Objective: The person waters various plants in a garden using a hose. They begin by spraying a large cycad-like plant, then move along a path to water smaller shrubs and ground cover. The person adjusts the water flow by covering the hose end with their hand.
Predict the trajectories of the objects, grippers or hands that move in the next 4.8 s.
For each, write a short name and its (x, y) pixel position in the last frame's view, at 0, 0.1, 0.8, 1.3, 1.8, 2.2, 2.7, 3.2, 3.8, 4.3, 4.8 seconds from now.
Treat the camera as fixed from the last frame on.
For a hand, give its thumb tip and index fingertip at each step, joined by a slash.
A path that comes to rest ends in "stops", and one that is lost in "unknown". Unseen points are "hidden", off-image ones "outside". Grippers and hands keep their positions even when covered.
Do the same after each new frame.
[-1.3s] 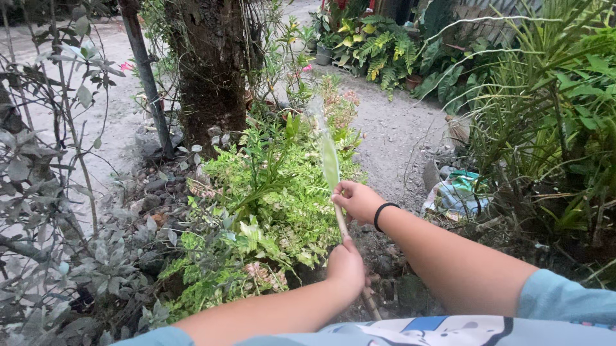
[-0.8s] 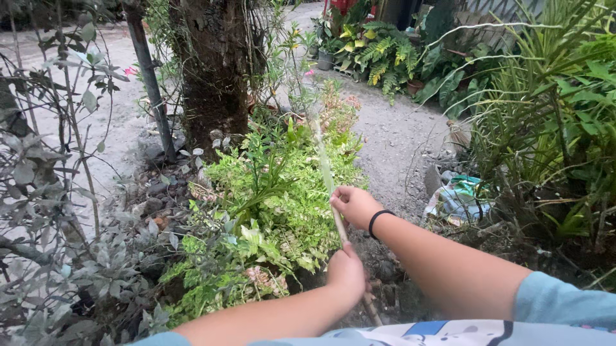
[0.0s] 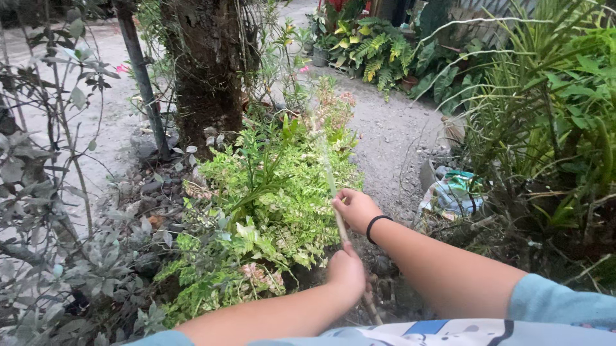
beige garden hose: (344, 235) (344, 235) (344, 238) (355, 235) (347, 241) (332, 248) (328, 255) (342, 253) (370, 260) (446, 308) (424, 287)
left hand: (348, 242)/(361, 267) (349, 242)/(361, 267) (349, 244)/(360, 266) (358, 240)/(369, 265) (351, 248)/(362, 271) (337, 252)/(350, 277) (332, 259)/(346, 280) (347, 258)/(360, 284) (374, 262)/(385, 287) (450, 309)/(449, 339) (423, 290)/(426, 315)
right hand: (334, 201)/(337, 207) (335, 202)/(338, 206) (335, 205)/(339, 210) (346, 202)/(350, 205) (338, 210)/(342, 211) (320, 217)/(324, 219) (315, 225)/(318, 227) (331, 223)/(334, 226) (361, 225)/(366, 225) (453, 265)/(452, 269) (433, 247)/(434, 252)

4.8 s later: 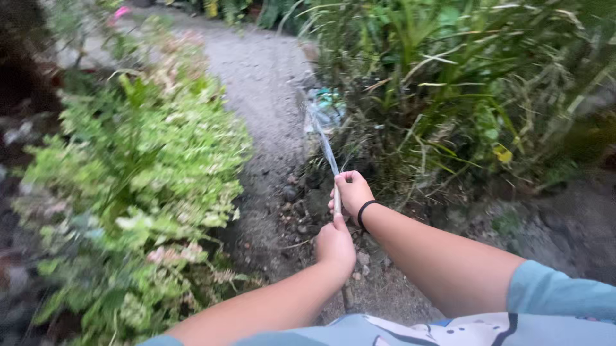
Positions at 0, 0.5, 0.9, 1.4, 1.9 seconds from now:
beige garden hose: (338, 211) (301, 206) (295, 191) (290, 168) (287, 161)
left hand: (337, 215)/(345, 234) (300, 208)/(308, 226) (292, 194)/(296, 210) (286, 172)/(291, 190) (283, 164)/(288, 184)
right hand: (337, 175)/(338, 179) (304, 176)/(305, 174) (301, 164)/(303, 164) (296, 145)/(299, 144) (294, 139)/(296, 139)

